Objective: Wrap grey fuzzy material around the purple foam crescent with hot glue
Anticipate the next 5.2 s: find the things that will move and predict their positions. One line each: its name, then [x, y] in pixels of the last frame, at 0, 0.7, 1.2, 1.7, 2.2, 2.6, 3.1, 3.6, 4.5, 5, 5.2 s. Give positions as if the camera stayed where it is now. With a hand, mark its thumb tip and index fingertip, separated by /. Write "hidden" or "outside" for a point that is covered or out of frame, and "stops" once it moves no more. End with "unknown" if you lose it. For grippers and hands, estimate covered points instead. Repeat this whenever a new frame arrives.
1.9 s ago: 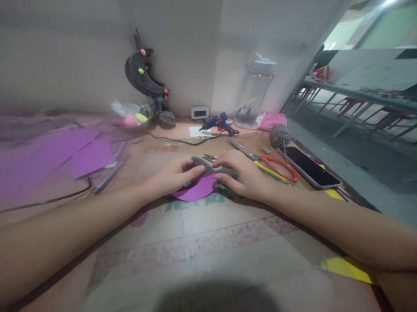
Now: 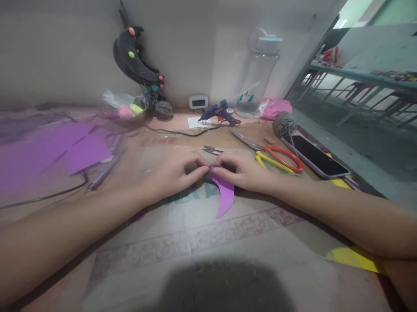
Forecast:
purple foam crescent partly wrapped in grey yarn: [221, 180] [212, 175] [216, 156] [208, 170] [219, 182] [211, 182] [217, 183] [212, 179] stops
small dark thread snips: [212, 150] [212, 150] [212, 150] [212, 150] [213, 153] [218, 151] [232, 146] [225, 159] [222, 159] [221, 157] [223, 154]
left hand: [209, 169]/[203, 174] [200, 157]/[198, 164] [198, 154]/[199, 150] [206, 159]/[208, 162] [215, 173]/[216, 172] [209, 170]/[213, 167] [213, 172]/[216, 167] [211, 169]/[212, 171] [209, 170]/[213, 172] [207, 169]/[209, 176] [208, 171]/[211, 175]
right hand: [212, 170]/[218, 175] [213, 170]/[221, 175] [221, 153]/[224, 160] [217, 177]/[220, 179] [219, 159]/[213, 156] [223, 151]/[215, 149] [232, 150]/[224, 141] [230, 161]/[219, 157] [224, 162]/[217, 156] [223, 162]/[218, 155] [225, 159]/[219, 153]

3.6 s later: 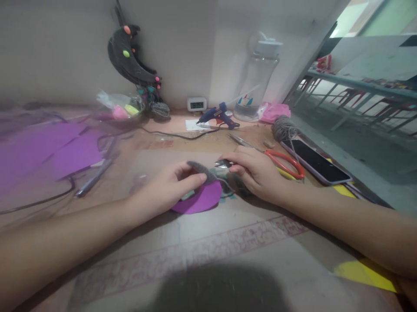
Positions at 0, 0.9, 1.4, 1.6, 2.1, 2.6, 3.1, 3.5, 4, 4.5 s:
right hand: [230, 168]/[218, 163] [223, 168]/[216, 161] [222, 167]/[217, 160] [224, 165]/[219, 158] [232, 167]/[222, 163] [229, 173]/[218, 166] [225, 174]/[217, 168] [228, 171]/[220, 167] stops

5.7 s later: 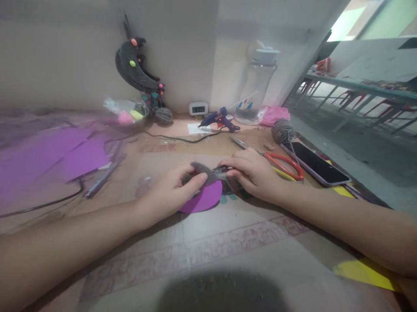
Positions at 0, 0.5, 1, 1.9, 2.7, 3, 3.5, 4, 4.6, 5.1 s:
left hand: [208, 174]/[206, 182] [208, 175]/[208, 181] [208, 174]/[208, 180] [208, 172]/[208, 177] [205, 171]/[207, 175] [206, 172]/[209, 174] [207, 172]/[208, 176] [206, 172]/[206, 178] stops

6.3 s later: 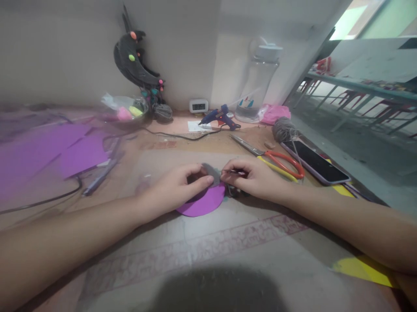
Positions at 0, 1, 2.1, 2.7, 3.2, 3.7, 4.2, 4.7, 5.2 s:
purple foam crescent partly wrapped in grey yarn: [213, 192] [212, 200] [215, 194] [212, 198] [204, 203] stops
small dark thread snips: [236, 172] [233, 182] [239, 179] [238, 183] [223, 177] stops
left hand: [214, 177]/[211, 186] [211, 177]/[210, 188] [213, 181]/[211, 169] [215, 189]/[222, 166] [209, 189]/[220, 164] [208, 189]/[220, 165] [210, 191]/[222, 166] [210, 189]/[220, 165] [211, 189]/[223, 166]
right hand: [222, 178]/[222, 180] [219, 189]/[219, 190] [224, 184]/[223, 185] [224, 190]/[223, 189] [225, 182]/[219, 171] stops

